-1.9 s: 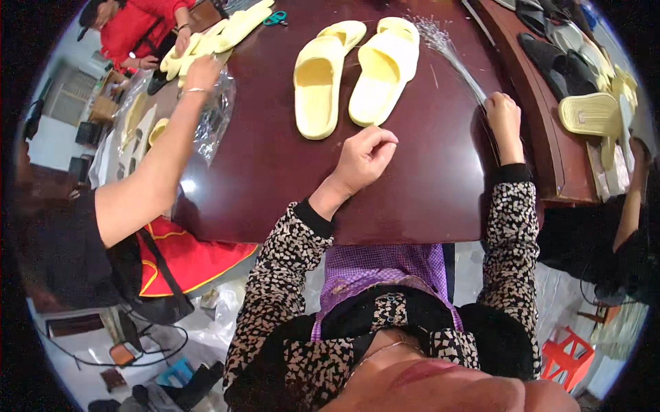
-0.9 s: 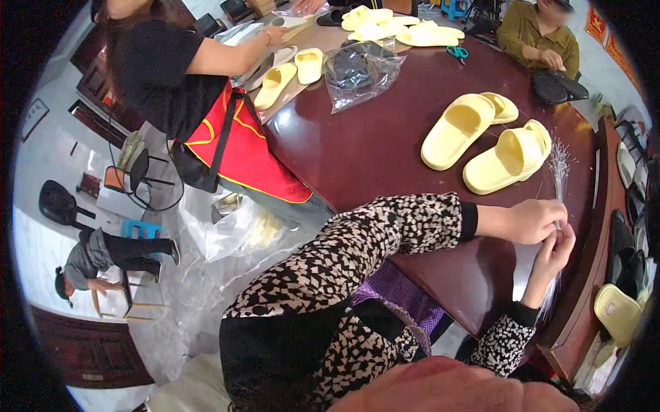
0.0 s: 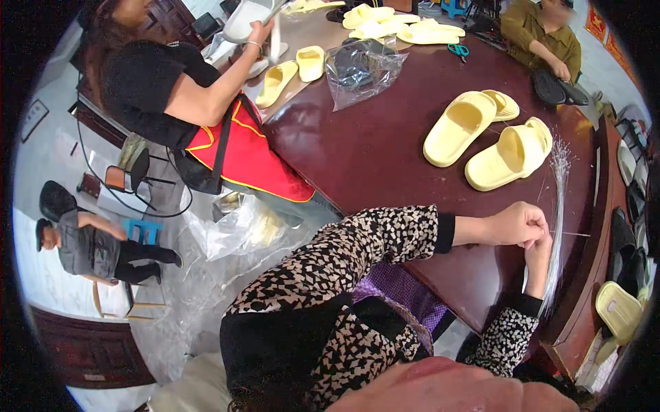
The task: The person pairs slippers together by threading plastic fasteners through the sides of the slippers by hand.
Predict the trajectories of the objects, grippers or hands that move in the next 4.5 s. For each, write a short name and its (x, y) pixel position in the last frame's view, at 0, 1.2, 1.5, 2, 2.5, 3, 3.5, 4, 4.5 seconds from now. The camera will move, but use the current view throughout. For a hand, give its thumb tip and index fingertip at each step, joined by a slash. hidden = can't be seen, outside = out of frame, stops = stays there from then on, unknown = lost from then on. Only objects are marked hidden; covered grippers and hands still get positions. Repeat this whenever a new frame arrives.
yellow slipper: (459, 128) (459, 128) (459, 128) (459, 128) (459, 128) (480, 119) (484, 119) (524, 152) (609, 245)
yellow slipper: (506, 157) (506, 157) (506, 157) (509, 166) (512, 150) (514, 140) (512, 141) (551, 162) (616, 275)
thin clear plastic fastener: (557, 233) (483, 173) (472, 186) (461, 178) (455, 167) (465, 161) (475, 154) (475, 171) (470, 181)
left hand: (542, 232)/(540, 236) (467, 122)/(467, 125) (459, 119)/(459, 121) (448, 117)/(449, 120) (446, 112)/(448, 114) (477, 124)/(477, 124) (482, 127)/(481, 127) (470, 120)/(470, 121) (473, 123)/(472, 123)
right hand: (530, 227)/(530, 216) (550, 216)/(546, 217) (543, 211)/(541, 209) (507, 138)/(511, 128) (491, 124)/(497, 126) (517, 126)/(523, 127) (512, 125)/(516, 127) (548, 151)/(550, 151) (620, 251)/(623, 248)

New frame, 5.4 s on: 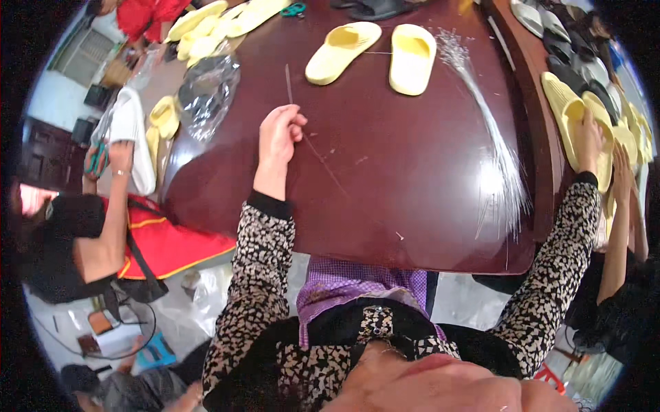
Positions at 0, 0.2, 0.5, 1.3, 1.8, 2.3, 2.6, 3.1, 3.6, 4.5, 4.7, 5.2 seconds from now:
yellow slipper: (565, 115) (559, 118) (554, 102) (557, 88) stops
yellow slipper: (600, 134) (593, 136) (586, 124) hidden hidden hidden hidden hidden hidden (590, 117) stops
thin clear plastic fastener: (330, 173) (332, 168) (345, 179) (363, 186) (377, 192) (407, 173) (411, 173) (415, 171) (409, 176) (424, 234) (421, 210) (410, 153)
left hand: (292, 107)/(296, 107) (301, 110)/(306, 110) (327, 110)/(329, 110) (411, 201)/(413, 199) (391, 190)/(394, 187) (384, 178)/(387, 177) (384, 178)/(387, 177) unknown
right hand: (581, 120)/(586, 107) (574, 132)/(578, 112) (555, 119)/(555, 104) (465, 178)/(453, 181) (496, 181)/(484, 193) (488, 172)/(477, 181) (488, 169)/(478, 178) (487, 172)/(478, 183) (483, 175)/(474, 186) (489, 172)/(482, 183) (484, 145)/(480, 152) (485, 111)/(476, 110)

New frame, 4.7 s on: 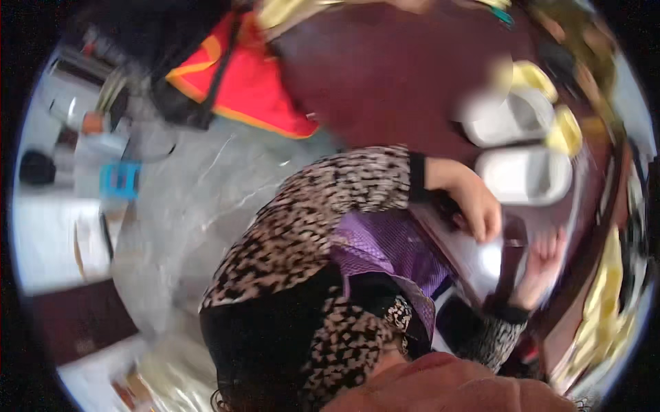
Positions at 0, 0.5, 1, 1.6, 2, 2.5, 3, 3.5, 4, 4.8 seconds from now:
thin clear plastic fastener: (503, 235) (525, 192) (543, 199) (558, 193) (538, 164) (550, 162) (561, 160) (572, 158) hidden hidden
light grey slipper: (507, 116) (507, 116) (507, 116) (526, 99) (516, 96) (507, 147) (507, 149) (506, 146) (502, 150) (500, 150)
light grey slipper: (524, 175) (524, 175) (524, 175) (524, 175) (524, 175) (551, 182) (558, 180) (559, 176) (545, 176) (550, 173)
left hand: (480, 247)/(474, 245) (508, 184)/(507, 189) (533, 156)/(537, 153) (522, 128)/(523, 125) (536, 121)/(533, 117) (541, 163)/(538, 159) (533, 152)/(532, 154) (529, 149)/(532, 150) (524, 150)/(526, 151) (523, 150)/(525, 149)
right hand: (561, 233)/(558, 235) (576, 215)/(573, 209) (573, 206)/(567, 195) (559, 202)/(555, 192) (545, 173)/(539, 165) (563, 186)/(565, 183) (561, 178)/(567, 169) (584, 173)/(586, 171) (570, 157)/(572, 164) (568, 155)/(567, 169)

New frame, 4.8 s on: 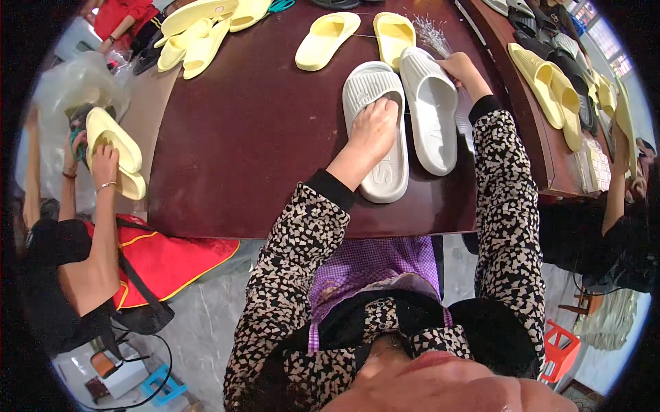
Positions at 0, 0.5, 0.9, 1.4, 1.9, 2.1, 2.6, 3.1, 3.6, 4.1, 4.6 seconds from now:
thin clear plastic fastener: hidden hidden (376, 80) (388, 67) (376, 87) (380, 93) (387, 95) (388, 100) (386, 102) (385, 104) (384, 108)
light grey slipper: (375, 132) (375, 133) (377, 135) (379, 135) (379, 179) (380, 185) stops
light grey slipper: (429, 110) (417, 125) (417, 125) (417, 125) (429, 181) (428, 185) (420, 184) stops
left hand: (389, 115)/(391, 112) (388, 116)/(389, 113) (391, 117)/(392, 111) (400, 115)/(402, 107) (379, 99)/(382, 96) (384, 103)/(387, 102) (379, 96)/(383, 97) (380, 98)/(385, 100) (378, 100)/(384, 103) (381, 103)/(385, 103) (380, 111)/(384, 111)
right hand: (433, 62)/(444, 72) (417, 26)/(416, 27) (371, 70)/(370, 69) (379, 48)/(378, 48) (378, 82)/(375, 84) (384, 86)/(381, 88) (397, 102)/(395, 99) (396, 106)/(394, 102) (394, 105)/(393, 102) (393, 108)/(392, 105) (391, 111)/(389, 109)

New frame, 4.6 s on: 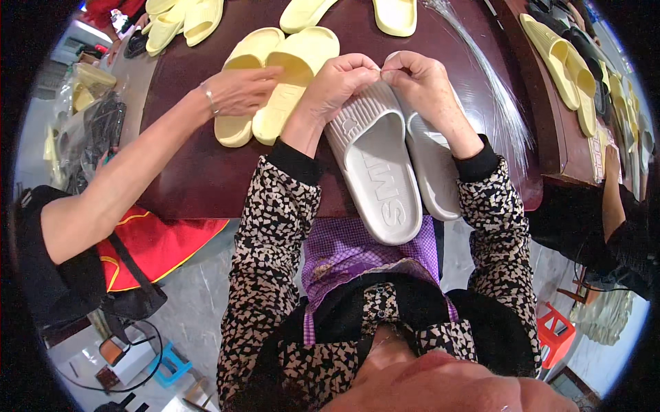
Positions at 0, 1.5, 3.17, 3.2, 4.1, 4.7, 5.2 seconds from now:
light grey slipper: (375, 161) (506, 83) (566, 94) stops
light grey slipper: (432, 154) (553, 70) (594, 96) stops
yellow slipper: (245, 84) (245, 84) (245, 84) (245, 84) (245, 84) (243, 82) (355, 79)
yellow slipper: (294, 80) (294, 80) (294, 80) (294, 80) (294, 80) (302, 86) (417, 88)
thin clear plastic fastener: hidden hidden hidden hidden (462, 80) (448, 94) (476, 56)
left hand: (376, 73)/(380, 73) (356, 42)/(361, 36) (360, 62)/(361, 57) (360, 63)/(361, 58) (360, 68)/(360, 61) (285, 82)/(280, 70) (404, 83)/(402, 64)
right hand: (389, 73)/(386, 72) (538, 80)/(537, 76) (444, 38)/(448, 35) (444, 39)/(447, 35) (465, 43)/(455, 37) (448, 72)/(441, 69) (474, 56)/(470, 52)

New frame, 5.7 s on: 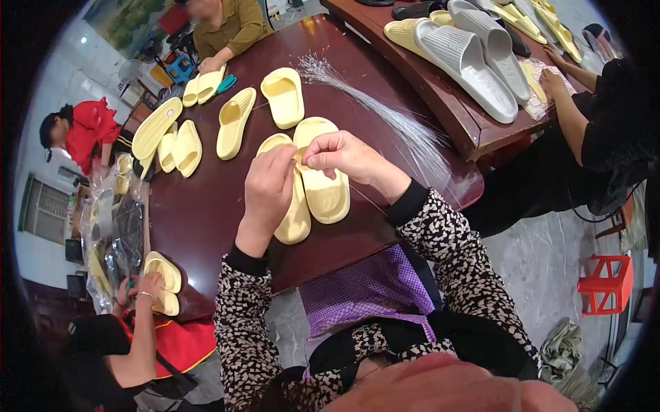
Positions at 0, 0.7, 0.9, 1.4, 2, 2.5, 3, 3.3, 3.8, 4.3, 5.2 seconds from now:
thin clear plastic fastener: (304, 163) (316, 215) (323, 239) (321, 258) (306, 218) (308, 239) (304, 228) (302, 192) (308, 172) (321, 168) (315, 200)
left hand: (290, 161)/(292, 150) (308, 229)/(305, 222) (313, 247)/(312, 242) (319, 268)/(315, 264) (300, 221)/(298, 218) (300, 245)/(298, 244) (300, 235)/(298, 235) (300, 205)/(298, 203) (300, 185)/(297, 187) (299, 195)/(293, 201) (306, 196)/(300, 200)
right hand: (309, 159)/(306, 161) (324, 201)/(320, 199) (337, 224)/(332, 221) (338, 242)/(329, 241) (325, 213)/(320, 210) (324, 235)/(324, 232) (322, 223)/(322, 220) (317, 185)/(314, 184) (323, 160)/(317, 156) (350, 141)/(347, 138) (329, 201)/(326, 197)

